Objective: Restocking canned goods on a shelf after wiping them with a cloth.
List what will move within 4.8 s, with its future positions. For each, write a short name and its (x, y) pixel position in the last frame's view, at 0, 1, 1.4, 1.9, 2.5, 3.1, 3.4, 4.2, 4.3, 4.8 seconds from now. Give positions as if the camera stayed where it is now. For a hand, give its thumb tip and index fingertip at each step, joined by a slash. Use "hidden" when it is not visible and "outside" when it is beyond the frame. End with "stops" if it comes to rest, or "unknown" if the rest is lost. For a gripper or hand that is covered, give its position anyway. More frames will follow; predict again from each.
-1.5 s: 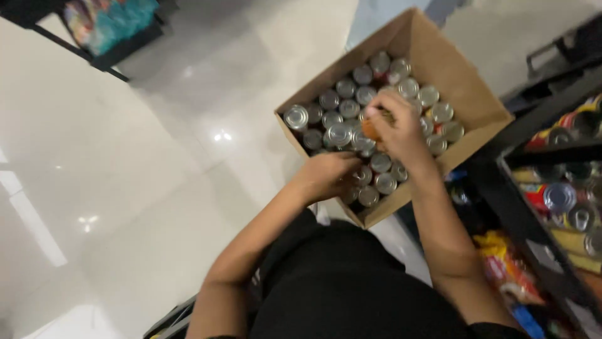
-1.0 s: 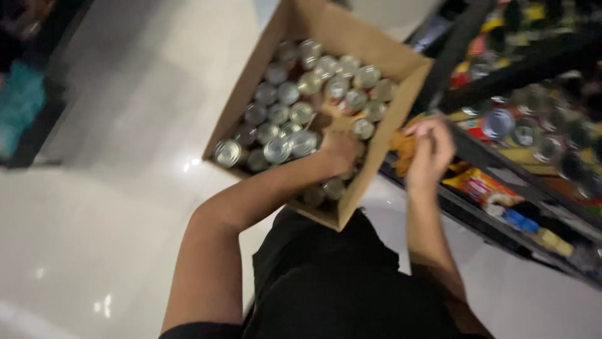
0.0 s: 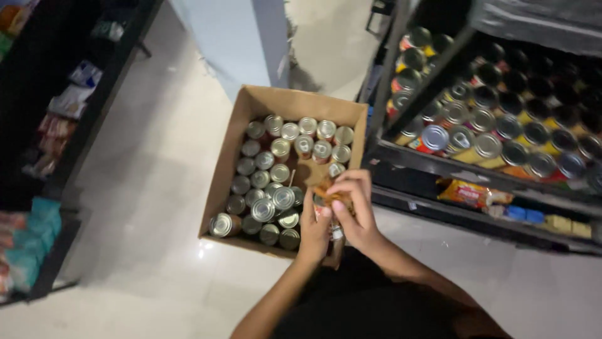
orange cloth: (331, 196) (540, 292) outside outside outside outside outside outside outside outside
red and white pull-tab can: (323, 209) (504, 315) (555, 333) (578, 323) outside outside outside outside outside outside
left hand: (329, 207)/(320, 186) (514, 312)/(497, 270) (545, 306)/(544, 306) (558, 298)/(584, 320) outside outside outside outside outside outside
right hand: (334, 202)/(333, 192) (573, 302)/(547, 291) outside outside outside outside outside outside outside outside/(596, 260)

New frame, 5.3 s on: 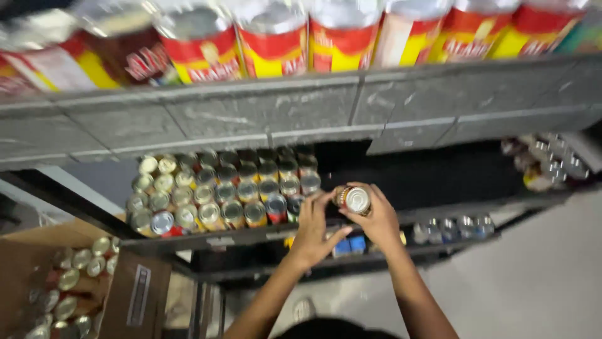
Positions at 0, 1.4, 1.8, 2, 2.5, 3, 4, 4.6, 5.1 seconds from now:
orange cloth: hidden (262, 287) (166, 306) (114, 294) (115, 264) (120, 244) (120, 246) (105, 254) (74, 281)
red and white pull-tab can: (354, 200) (346, 175) stops
orange can with blue logo: hidden hidden hidden hidden hidden hidden hidden (119, 323) (72, 335)
left hand: (352, 231)/(331, 193) (249, 306)/(238, 291) outside outside (161, 301)/(162, 287) (170, 323)/(174, 291) (175, 291)/(174, 277) (104, 338)/(114, 303) outside/(70, 310)
right hand: (339, 212)/(349, 187) (265, 284)/(256, 267) (170, 306)/(165, 290) (119, 299)/(114, 290) (116, 268)/(115, 262) (122, 247)/(121, 243) (123, 248)/(120, 245) (108, 256)/(105, 253) (85, 281)/(75, 266)

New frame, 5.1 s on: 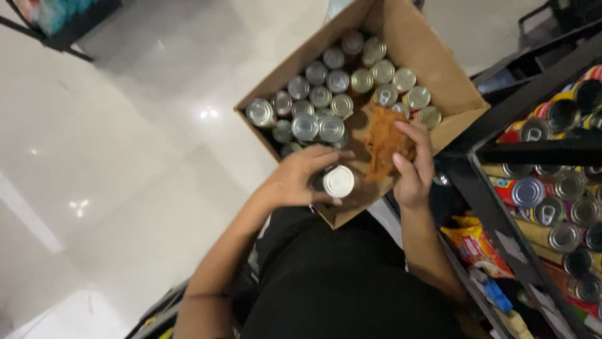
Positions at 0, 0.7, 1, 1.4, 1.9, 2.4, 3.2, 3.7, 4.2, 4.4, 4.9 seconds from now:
orange cloth: (386, 141) (253, 172) (321, 185) (381, 234) outside outside outside outside outside outside outside
orange can with blue logo: (337, 182) (287, 188) (298, 193) (349, 235) (474, 308) outside outside outside outside outside outside
left hand: (337, 206)/(351, 155) (301, 193)/(301, 162) (311, 210)/(310, 179) (363, 248)/(377, 220) (476, 296)/(488, 327) outside outside outside outside outside outside
right hand: (397, 158)/(400, 127) (273, 174)/(265, 171) (366, 166)/(332, 183) (426, 233)/(386, 235) outside/(446, 332) outside outside outside outside outside outside

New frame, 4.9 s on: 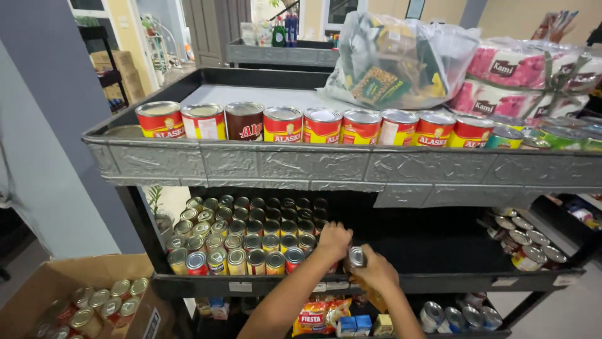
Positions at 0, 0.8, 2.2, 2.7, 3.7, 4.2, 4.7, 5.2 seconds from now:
orange cloth: (373, 294) (356, 277) (152, 318) (146, 323) (168, 313) (135, 335) outside outside
orange can with blue logo: (357, 258) (344, 246) hidden hidden hidden hidden (367, 241) (367, 241)
yellow-labelled can: hidden hidden hidden hidden outside (121, 334) (155, 334) outside
left hand: (345, 248)/(345, 238) (331, 264)/(336, 250) outside outside outside outside/(122, 330) outside (171, 334)/(182, 321)
right hand: (351, 269)/(361, 251) (351, 252)/(358, 239) (152, 312)/(156, 301) (150, 314)/(155, 305) (171, 303)/(178, 295) outside/(128, 316) outside/(173, 314) outside/(223, 324)

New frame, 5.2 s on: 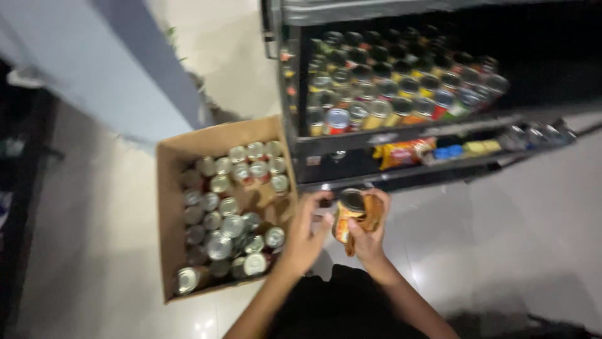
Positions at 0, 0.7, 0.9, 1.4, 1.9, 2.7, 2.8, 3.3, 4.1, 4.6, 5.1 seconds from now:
orange cloth: (369, 217) (582, 285) outside outside outside outside outside outside outside outside outside
yellow-labelled can: (349, 213) (513, 289) (550, 294) outside outside outside outside outside outside outside (584, 175)
left hand: (332, 213)/(328, 198) (541, 318)/(531, 290) (579, 309)/(583, 286) outside outside outside outside outside outside outside (561, 161)/(592, 158)
right hand: (349, 219)/(368, 194) outside/(586, 272) outside outside outside outside outside outside outside outside outside

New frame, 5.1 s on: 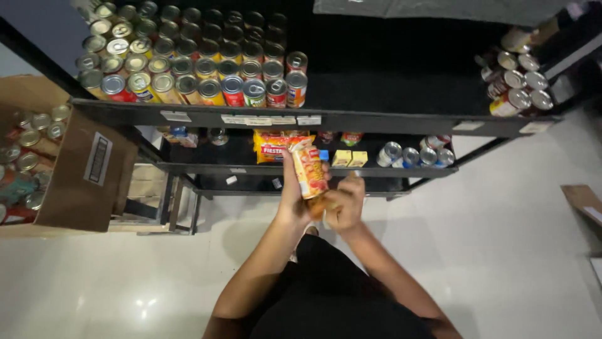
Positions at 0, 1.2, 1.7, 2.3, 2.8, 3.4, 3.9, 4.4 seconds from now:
orange cloth: (320, 204) (305, 110) hidden hidden (280, 66) (276, 59) (270, 56) (267, 56)
yellow-labelled can: (309, 169) (308, 80) (306, 77) (297, 80) (292, 82) (286, 86) hidden hidden
left hand: (282, 150)/(316, 154) (282, 76)/(283, 55) (291, 59)/(297, 50) (293, 82)/(293, 66) (305, 82)/(286, 52) (286, 99)/(283, 73) (281, 87)/(281, 65) (280, 89)/(278, 65)
right hand: (323, 200)/(327, 195) (299, 95)/(318, 61) (301, 91)/(315, 60) (294, 86)/(304, 74) (310, 51)/(298, 48) (294, 48)/(299, 27) (291, 69)/(301, 67) (288, 57)/(296, 52)

